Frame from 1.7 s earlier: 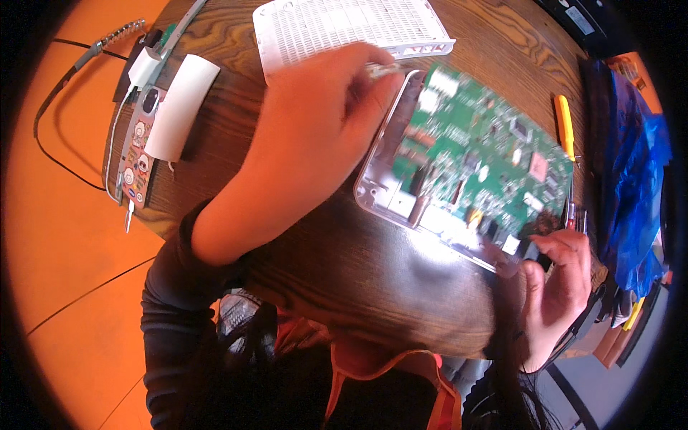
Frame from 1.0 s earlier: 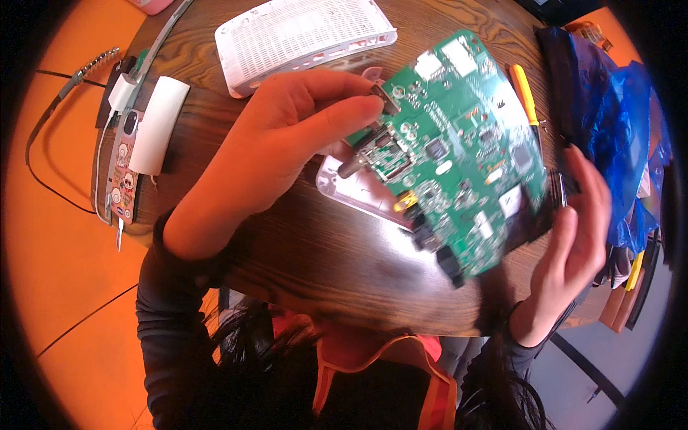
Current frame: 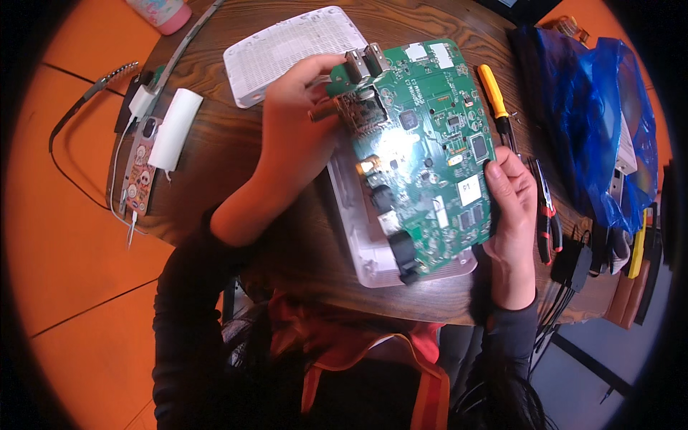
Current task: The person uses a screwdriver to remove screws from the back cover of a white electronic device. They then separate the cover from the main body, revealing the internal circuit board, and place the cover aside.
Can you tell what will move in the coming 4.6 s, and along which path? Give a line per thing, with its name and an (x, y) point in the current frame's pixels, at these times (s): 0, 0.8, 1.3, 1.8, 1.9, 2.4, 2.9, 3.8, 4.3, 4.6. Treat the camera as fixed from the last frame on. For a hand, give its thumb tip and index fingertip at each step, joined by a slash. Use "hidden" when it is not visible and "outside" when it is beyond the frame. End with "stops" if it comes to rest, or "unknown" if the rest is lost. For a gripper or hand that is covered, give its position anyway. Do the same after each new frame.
green circuit board: (421, 156) (457, 151) (458, 152) (445, 147) (443, 147) (436, 146) (418, 148) (564, 147) (588, 153) (581, 148)
white solid plastic cover: (371, 215) (383, 136) (377, 135) (363, 146) (363, 146) (362, 151) (412, 140) (418, 143) (414, 144) (410, 170)
left hand: (362, 107)/(359, 74) (312, 80)/(376, 88) (311, 87)/(379, 90) (354, 106)/(388, 95) (351, 106)/(386, 99) (356, 107)/(393, 108) (394, 150)/(398, 128) (381, 130)/(390, 103) (382, 131)/(390, 106) (400, 157)/(405, 122)
right hand: (490, 163)/(477, 162) (520, 187)/(510, 185) (517, 191)/(509, 181) (508, 187)/(497, 175) (506, 187)/(493, 176) (489, 182)/(482, 178) (469, 182)/(468, 191) (586, 206)/(582, 183) (602, 200)/(594, 169) (596, 199)/(588, 169)

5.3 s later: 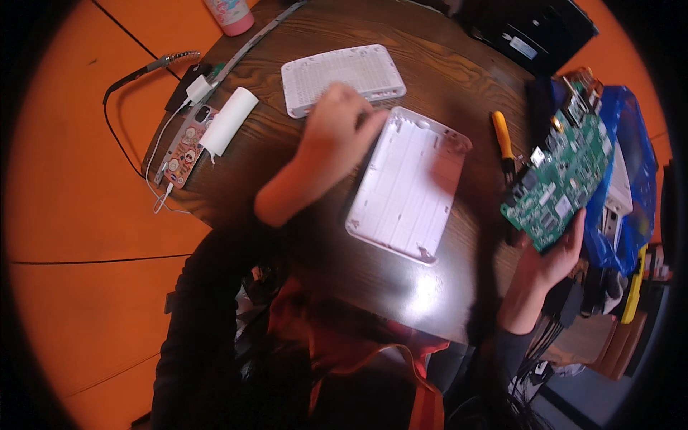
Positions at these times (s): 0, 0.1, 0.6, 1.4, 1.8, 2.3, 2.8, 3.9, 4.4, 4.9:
green circuit board: (563, 172) (564, 170) (578, 167) (472, 202) (493, 175) (536, 175) (492, 174) (477, 170) (466, 173) (467, 185)
white vented device casing: (344, 75) (348, 78) (372, 284) (406, 287) (435, 215) (467, 164) (436, 158) (427, 166) (418, 173) (417, 171)
left hand: (380, 113)/(366, 104) (358, 95)/(346, 82) (281, 303)/(297, 298) (332, 280)/(347, 281) (384, 223)/(361, 124) (432, 106)/(441, 96) (442, 145)/(439, 105) (447, 168)/(447, 115) (443, 180)/(436, 121) (438, 188)/(437, 128)
right hand: (580, 212)/(570, 189) (583, 211)/(574, 187) (589, 210)/(583, 184) (526, 192)/(512, 193) (533, 186)/(518, 183) (573, 209)/(562, 202) (541, 214)/(527, 216) (513, 205)/(514, 200) (521, 204)/(541, 174) (514, 208)/(523, 183)

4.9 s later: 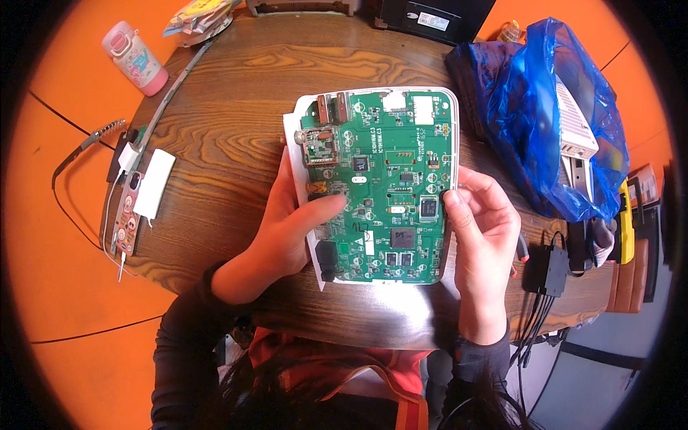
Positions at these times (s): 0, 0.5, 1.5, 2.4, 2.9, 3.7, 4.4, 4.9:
green circuit board: (378, 188) (348, 149) (370, 197) (375, 198) (370, 205) (372, 194) (372, 204) (363, 234)
white vented device casing: (303, 193) (299, 204) (370, 199) (376, 199) (372, 206) (351, 260) (346, 268) (351, 307)
left hand: (343, 202)/(335, 136) (280, 140)/(308, 124) (273, 176)/(310, 158) (283, 168)/(331, 154) (277, 171)/(314, 171) (294, 168)/(338, 165) (316, 195)/(337, 172) (294, 217)/(318, 199)
right hand: (444, 197)/(451, 164) (420, 194)/(435, 151) (464, 186)/(473, 148) (470, 181)/(468, 156) (467, 184)/(467, 165) (481, 183)/(472, 165) (473, 186)/(470, 180) (466, 190)/(454, 185)

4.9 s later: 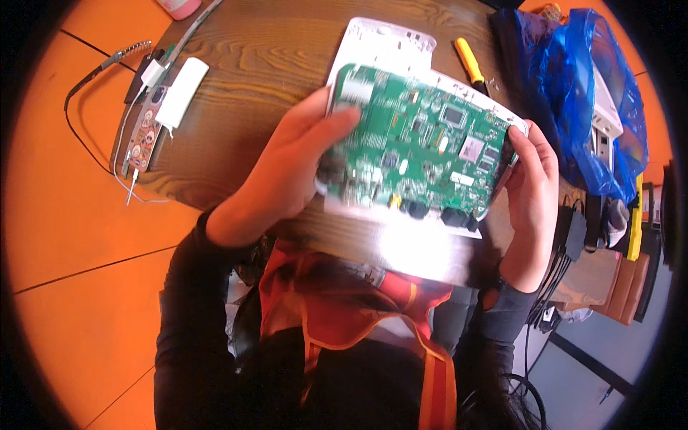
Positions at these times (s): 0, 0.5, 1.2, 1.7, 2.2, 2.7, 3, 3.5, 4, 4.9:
green circuit board: (414, 145) (376, 208) (373, 209) (374, 208) (372, 205) (378, 213) stops
white vented device casing: (398, 218) (367, 264) (361, 269) (415, 278) (400, 292) stops
left hand: (352, 112)/(374, 103) (309, 181)/(322, 150) (328, 257)/(308, 184) (396, 282)/(414, 258) (392, 273)/(419, 253) (393, 280)/(415, 260) (390, 288)/(402, 268) (381, 282)/(391, 269) (405, 273)/(435, 205) (421, 256)/(434, 193)
right hand: (512, 124)/(500, 120) (448, 267)/(471, 229) (412, 294)/(447, 224) (444, 276)/(479, 214) (483, 250)/(482, 218) (476, 251)/(481, 219) (468, 248)/(478, 215) (448, 244)/(462, 206) (440, 246)/(461, 204) (447, 240)/(462, 203)

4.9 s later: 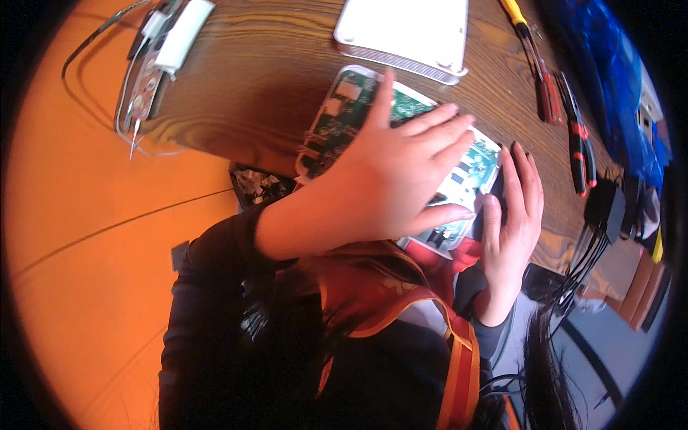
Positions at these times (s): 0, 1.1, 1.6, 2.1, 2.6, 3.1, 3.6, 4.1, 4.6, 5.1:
green circuit board: (403, 156) (392, 157) (392, 157) (392, 157) (401, 158) (400, 161) (400, 158) (429, 153) (430, 151) (425, 154)
white vented device casing: (428, 247) (428, 247) (428, 247) (428, 247) (390, 225) (384, 235) (382, 230) (439, 225) (425, 219) (411, 221)
left hand: (458, 210)/(477, 134) (264, 154)/(253, 118) (270, 156)/(265, 123) (275, 154)/(273, 123) (341, 224)/(344, 184) (354, 218)/(357, 210) (353, 213)/(364, 204) (397, 219)/(412, 204) (348, 123)/(335, 120) (345, 116)/(321, 122)

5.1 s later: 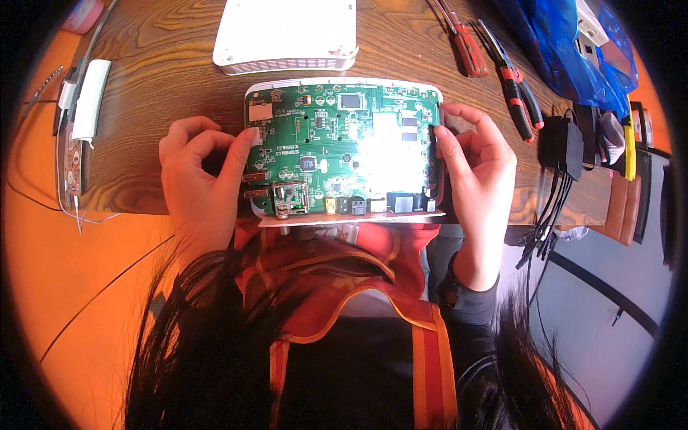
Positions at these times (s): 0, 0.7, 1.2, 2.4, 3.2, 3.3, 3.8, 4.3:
left hand: (249, 136)/(229, 149) (223, 169)/(216, 161) (247, 205)/(240, 174) (255, 222)/(252, 215) (277, 239)/(256, 233) (291, 230)/(269, 228) (301, 223)/(288, 223) (242, 191)/(229, 190)
right hand: (438, 132)/(445, 114) (449, 168)/(450, 149) (450, 200)/(446, 155) (437, 207)/(444, 168) (412, 239)/(429, 191) (398, 234)/(406, 194) (391, 214)/(386, 197) (463, 177)/(465, 154)

